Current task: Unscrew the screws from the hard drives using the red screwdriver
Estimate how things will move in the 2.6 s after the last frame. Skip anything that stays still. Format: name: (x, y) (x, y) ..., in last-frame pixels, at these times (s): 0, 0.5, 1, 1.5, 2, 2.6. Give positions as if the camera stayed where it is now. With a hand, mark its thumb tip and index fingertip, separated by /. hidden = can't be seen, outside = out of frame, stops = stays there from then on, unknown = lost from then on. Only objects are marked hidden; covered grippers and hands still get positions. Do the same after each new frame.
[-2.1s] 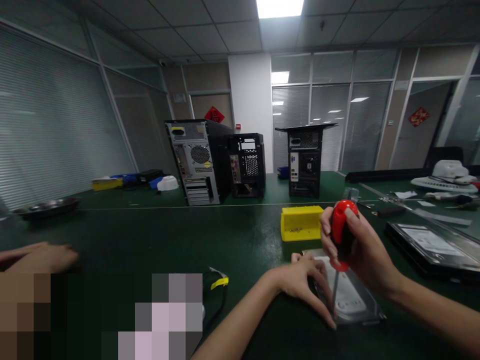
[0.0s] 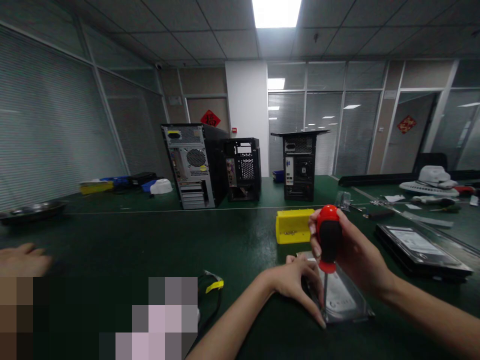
red and black screwdriver: (328, 246) (330, 246) (334, 245) (333, 243) (334, 248) (340, 241)
right hand: (337, 215)/(317, 222) (344, 211)/(313, 218) (345, 210)/(321, 220) (332, 219)/(324, 228) (332, 221)/(326, 227) (349, 203)/(333, 212)

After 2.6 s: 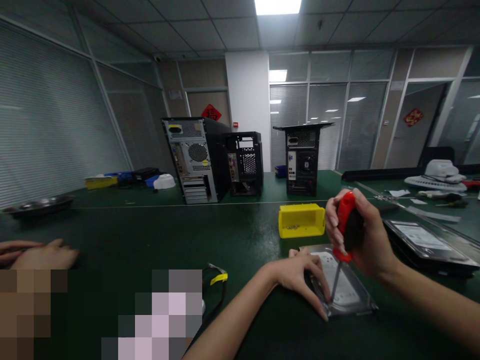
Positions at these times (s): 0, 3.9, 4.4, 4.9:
red and black screwdriver: (346, 235) hidden hidden (410, 314)
left hand: (325, 317)/(330, 297) (298, 245)/(295, 251) (304, 249)/(300, 250) (306, 248)/(302, 251)

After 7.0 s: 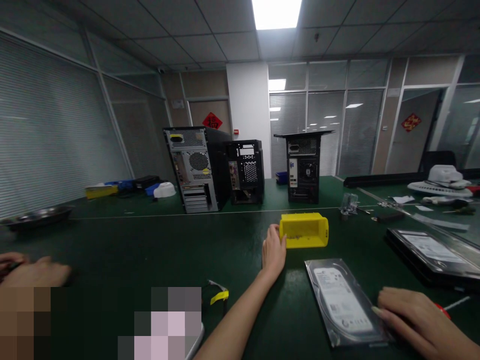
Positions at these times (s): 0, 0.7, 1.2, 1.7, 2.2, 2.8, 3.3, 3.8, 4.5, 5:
red and black screwdriver: (435, 315) (382, 291) stops
left hand: (284, 237)/(283, 230) (285, 238)/(284, 232) (285, 238)/(284, 232) (285, 233)/(282, 231) (291, 234)/(289, 234) (292, 235)/(292, 235) (299, 238)/(298, 246) unknown
right hand: (382, 317)/(389, 332) (309, 239)/(311, 242) (308, 247)/(306, 248) (309, 262)/(305, 265) (310, 261)/(306, 264) (310, 258)/(306, 260) (309, 257)/(308, 256) (309, 262)/(306, 261) (312, 261)/(306, 263) (310, 262)/(308, 265)

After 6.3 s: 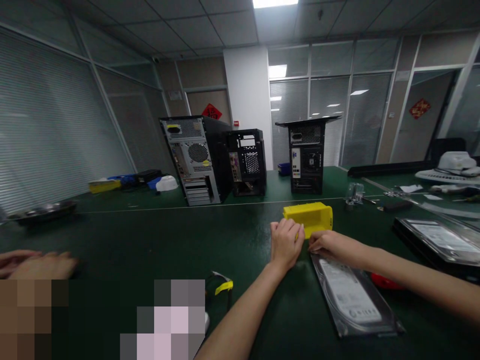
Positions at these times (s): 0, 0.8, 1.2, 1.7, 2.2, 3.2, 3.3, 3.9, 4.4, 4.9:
red and black screwdriver: (390, 282) (390, 282) (390, 282) (390, 282) (390, 282) (390, 282) (390, 282) (376, 186) (326, 198) (325, 198)
left hand: (303, 228)/(301, 236) (302, 228)/(302, 236) (302, 228)/(301, 236) (302, 228)/(300, 236) (301, 228)/(299, 237) (311, 239)/(307, 247) (313, 242)/(310, 250) (309, 247)/(310, 253) (310, 248)/(309, 257) (309, 248)/(309, 257)
right hand: (315, 252)/(313, 261) (318, 255)/(308, 257) (320, 258)/(308, 255) (320, 257)/(308, 254) (321, 258)/(309, 255) (356, 257)/(342, 245) (391, 271)/(366, 250) (372, 193)/(376, 163) (322, 201)/(325, 173) (321, 201)/(323, 173)

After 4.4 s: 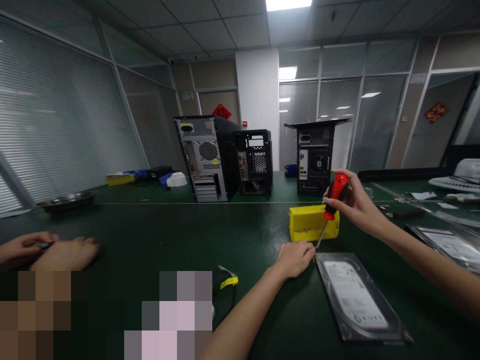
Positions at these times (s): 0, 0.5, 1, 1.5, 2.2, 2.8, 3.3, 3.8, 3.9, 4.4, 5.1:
red and black screwdriver: (335, 199) (333, 199) (332, 200) (327, 201) (321, 202) (325, 203) stops
right hand: (331, 203)/(334, 175) (329, 202)/(332, 174) (328, 205)/(330, 177) (319, 199)/(320, 179) (311, 197)/(314, 183) (315, 196)/(318, 182) (316, 195)/(319, 180) (317, 189)/(321, 179) (315, 191)/(322, 179) (316, 184)/(319, 179) (321, 182)/(324, 176)

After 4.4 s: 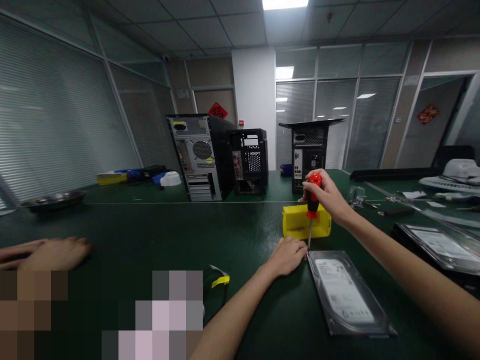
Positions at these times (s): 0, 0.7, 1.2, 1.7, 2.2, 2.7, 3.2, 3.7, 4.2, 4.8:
left hand: (307, 246)/(306, 255) (306, 246)/(304, 254) (306, 245)/(305, 253) (306, 244)/(305, 253) (307, 244)/(304, 253) (306, 243)/(303, 253) (307, 243)/(304, 253) (306, 243)/(305, 254) (305, 240)/(306, 244) (307, 245)/(306, 246)
right hand: (306, 182)/(310, 177) (311, 180)/(315, 174) (309, 177)/(311, 176) (317, 172)/(310, 176) (331, 171)/(317, 178) (324, 172)/(310, 178) (317, 176)/(312, 179) stops

